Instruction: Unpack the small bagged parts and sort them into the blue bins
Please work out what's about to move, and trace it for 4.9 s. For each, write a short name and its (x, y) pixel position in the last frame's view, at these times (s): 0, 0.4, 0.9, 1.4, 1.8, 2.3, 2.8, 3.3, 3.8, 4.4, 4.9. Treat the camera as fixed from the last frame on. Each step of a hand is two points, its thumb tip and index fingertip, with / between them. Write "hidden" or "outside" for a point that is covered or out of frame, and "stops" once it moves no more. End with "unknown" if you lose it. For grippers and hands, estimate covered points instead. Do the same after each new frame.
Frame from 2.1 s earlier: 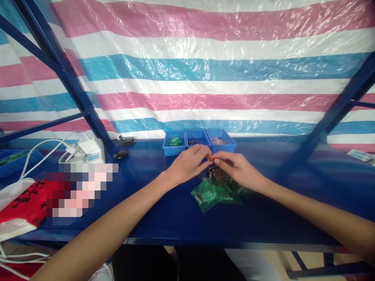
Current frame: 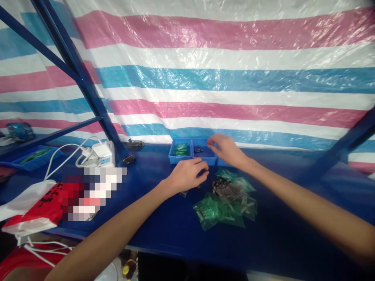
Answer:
tiny bagged dark part: hidden hidden (201, 185) (206, 184) (217, 178) (218, 177) (217, 175) (217, 174) (214, 148) hidden hidden
left hand: (209, 172)/(207, 172) (206, 180)/(205, 177) (200, 191)/(204, 188) (208, 185)/(207, 186) (216, 181)/(219, 180) (217, 178)/(218, 179) (221, 177)/(220, 174) (219, 172)/(216, 180) (201, 160)/(203, 160) (197, 184)/(197, 176) (199, 182)/(200, 174)
right hand: (211, 144)/(209, 146) (214, 147)/(210, 146) (217, 175)/(215, 176) (219, 182)/(215, 183) (220, 177)/(216, 177) (217, 179)/(217, 179) (219, 174)/(220, 177) (221, 175)/(218, 177) (216, 151)/(213, 152) (214, 184)/(209, 182) (212, 184)/(208, 184)

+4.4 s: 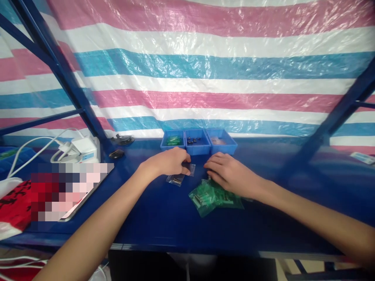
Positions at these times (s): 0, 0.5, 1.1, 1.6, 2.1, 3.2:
small clear bag of metal parts: (189, 169) (192, 166) (204, 158) (205, 159) (210, 158) (208, 162)
left hand: (191, 173)/(190, 166) (193, 170)/(193, 163) (211, 155)/(201, 144) (206, 156)/(200, 151) (208, 158)/(210, 160) (212, 156)/(208, 159)
right hand: (208, 170)/(203, 170) (207, 171)/(202, 172) (212, 160)/(210, 159) (212, 159)/(209, 162) (214, 156)/(215, 165) (214, 159)/(205, 149)

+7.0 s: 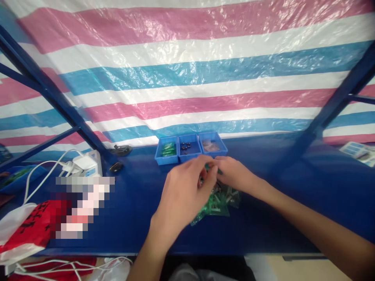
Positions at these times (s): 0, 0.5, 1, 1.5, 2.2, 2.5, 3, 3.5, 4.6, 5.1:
small bag of green parts: (214, 170) (212, 154) (217, 158) (212, 159) (210, 162) (211, 162) (206, 159) (204, 165) (212, 162) (170, 145)
left hand: (212, 173)/(213, 168) (197, 159)/(197, 154) (185, 155)/(184, 153) (179, 156)/(183, 155) (200, 168)/(209, 156) (204, 165)/(206, 162) (203, 161)/(202, 158) (201, 160)/(200, 165) (207, 165)/(208, 161) (168, 144)/(168, 136)

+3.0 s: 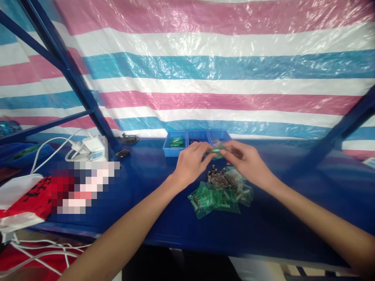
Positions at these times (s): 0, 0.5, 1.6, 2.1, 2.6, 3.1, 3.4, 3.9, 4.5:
small bag of green parts: (217, 151) (215, 158) (224, 156) (180, 136) (176, 141) stops
left hand: (215, 152)/(213, 150) (213, 151)/(210, 157) (218, 157)/(220, 154) (179, 134)/(179, 126) (204, 154)/(208, 153) (209, 164)/(207, 163) (217, 165)/(208, 166) (213, 161)/(209, 163) (213, 162)/(208, 162)
right hand: (220, 152)/(219, 151) (218, 155)/(220, 158) (221, 151)/(221, 153) (217, 159)/(213, 162) (218, 167)/(212, 173) (219, 162)/(214, 166) (219, 160)/(214, 161) (218, 161)/(211, 157) (217, 160)/(214, 161)

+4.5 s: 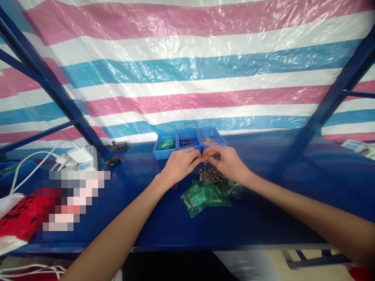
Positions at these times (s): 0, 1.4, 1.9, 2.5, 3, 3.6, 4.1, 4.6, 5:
tiny bagged dark part: (204, 160) (204, 154) (205, 152) (204, 154) (205, 154) (199, 141) hidden hidden hidden
left hand: (203, 159)/(199, 161) (201, 151)/(206, 150) (204, 153)/(205, 151) (204, 153)/(204, 158) (204, 153)/(202, 157) (179, 149)/(183, 147) (178, 149)/(183, 148) (177, 146)/(185, 141) (187, 155)/(193, 152)
right hand: (207, 157)/(204, 158) (206, 154)/(206, 159) (207, 151)/(206, 158) (208, 153)/(204, 153) (206, 156)/(204, 160) (199, 144)/(199, 141) (204, 149)/(200, 145) (212, 157)/(204, 159) (209, 162)/(204, 167)

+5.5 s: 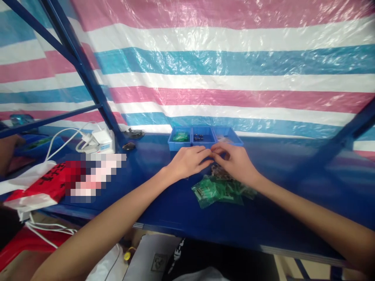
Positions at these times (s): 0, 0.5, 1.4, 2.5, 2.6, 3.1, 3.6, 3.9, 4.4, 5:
small clear plastic parts bag: hidden hidden hidden hidden hidden (215, 167) (214, 167) (216, 165) (219, 152) (211, 149)
left hand: (212, 160)/(209, 157) (209, 154)/(208, 153) (210, 150)/(206, 158) (199, 152)/(198, 152) (199, 151)/(199, 151) (205, 152)/(205, 152) (203, 152)/(203, 153) (202, 152)/(204, 153) (212, 160)/(216, 150) (208, 150)/(204, 151)
right hand: (214, 155)/(211, 154) (213, 154)/(209, 154) (212, 151)/(207, 147) (221, 176)/(217, 172) (222, 175)/(217, 172) (226, 177)/(218, 176) (225, 178)/(220, 179) (226, 168)/(223, 172) (222, 146)/(225, 153) (214, 147)/(213, 149)

